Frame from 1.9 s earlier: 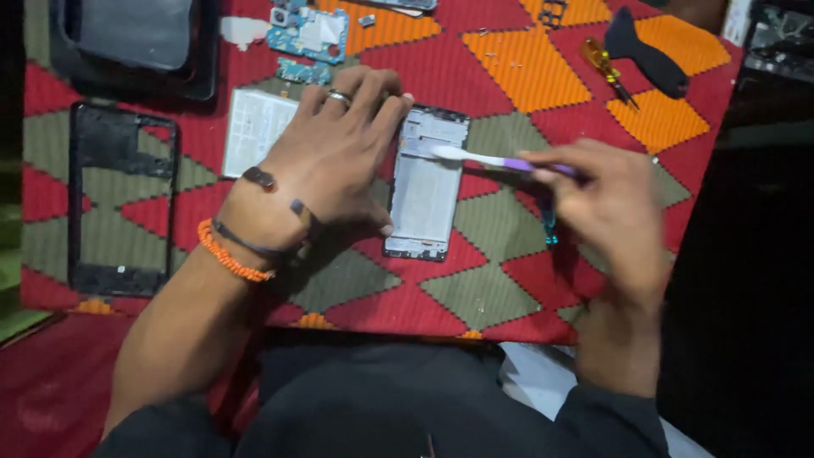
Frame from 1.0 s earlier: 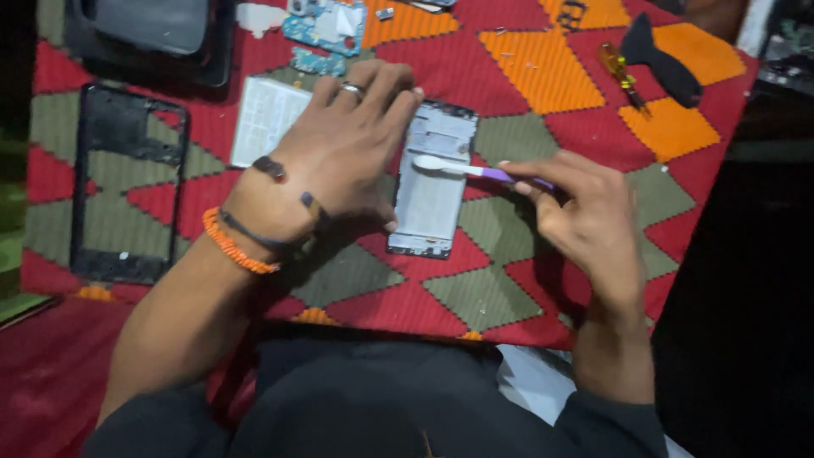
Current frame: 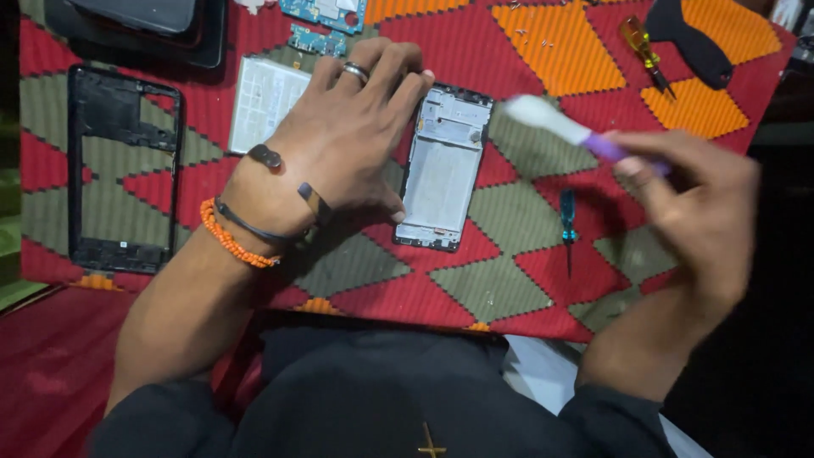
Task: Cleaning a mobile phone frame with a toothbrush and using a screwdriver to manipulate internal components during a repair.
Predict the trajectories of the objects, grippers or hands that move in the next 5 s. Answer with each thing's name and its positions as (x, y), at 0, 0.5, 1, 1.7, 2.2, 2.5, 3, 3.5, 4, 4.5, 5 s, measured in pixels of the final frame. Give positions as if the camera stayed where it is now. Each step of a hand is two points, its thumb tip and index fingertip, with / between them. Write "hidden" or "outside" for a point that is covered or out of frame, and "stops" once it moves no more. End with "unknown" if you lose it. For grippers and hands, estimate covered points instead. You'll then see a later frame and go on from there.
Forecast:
small teal-handled screwdriver: (568, 234) (568, 234) (566, 229) (570, 162) (545, 133) (542, 133) (550, 143) (522, 146) stops
left hand: (396, 215)/(424, 69) (397, 209)/(427, 67) (398, 209)/(428, 67) (403, 220)/(443, 75) (405, 209)/(443, 73) (404, 208)/(443, 70) (409, 211)/(454, 69) (405, 196)/(450, 67) (409, 201)/(450, 68) stops
right hand: (618, 160)/(611, 138) (610, 153)/(628, 141) (548, 221)/(582, 220) (574, 162)/(593, 155) (555, 137)/(529, 127) (544, 140)/(552, 133) (570, 130)/(564, 138) (537, 139)/(543, 146) stops

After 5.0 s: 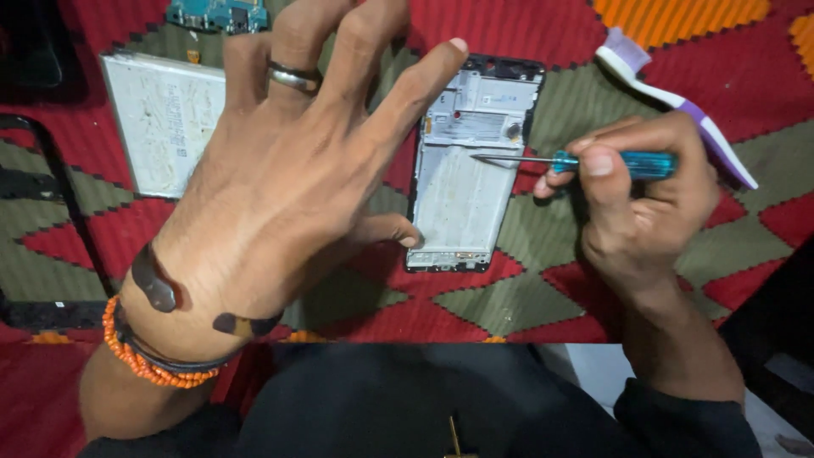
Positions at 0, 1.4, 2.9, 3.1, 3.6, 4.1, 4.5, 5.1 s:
small teal-handled screwdriver: (567, 162) (564, 164) (564, 168) (562, 166) (568, 165) (617, 149) (608, 94) (534, 104)
right hand: (591, 148)/(597, 151) (588, 150)/(592, 156) (587, 161)/(586, 154) (587, 157)/(584, 153) (592, 152)/(590, 152) (657, 144)/(649, 140) (661, 32)/(654, 48) (550, 48)/(561, 39)

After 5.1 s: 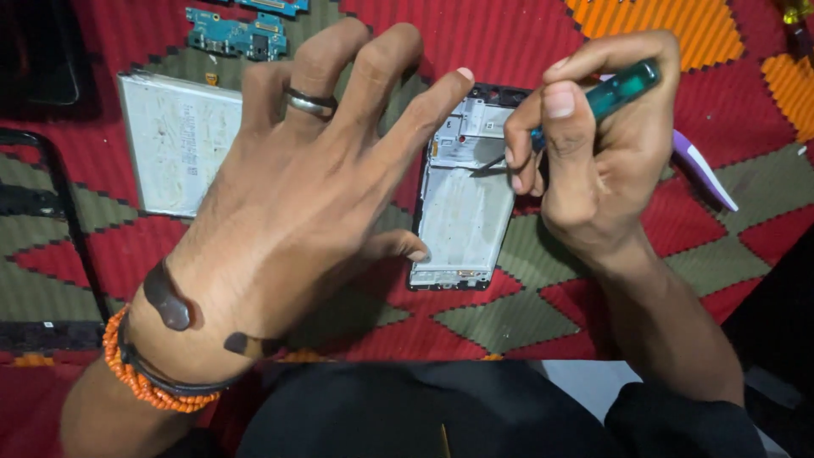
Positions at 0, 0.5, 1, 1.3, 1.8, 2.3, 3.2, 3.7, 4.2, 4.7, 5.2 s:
small teal-handled screwdriver: (543, 134) (542, 145) (556, 131) (550, 137) (546, 139) (562, 138) (559, 137) (557, 143) stops
right hand: (561, 85)/(568, 77) (559, 103)/(572, 89) (575, 84)/(578, 76) (557, 90)/(571, 82) (551, 94)/(566, 86) (573, 89)/(587, 87) (566, 91)/(579, 83) (558, 100)/(569, 91) (552, 94)/(562, 90) stops

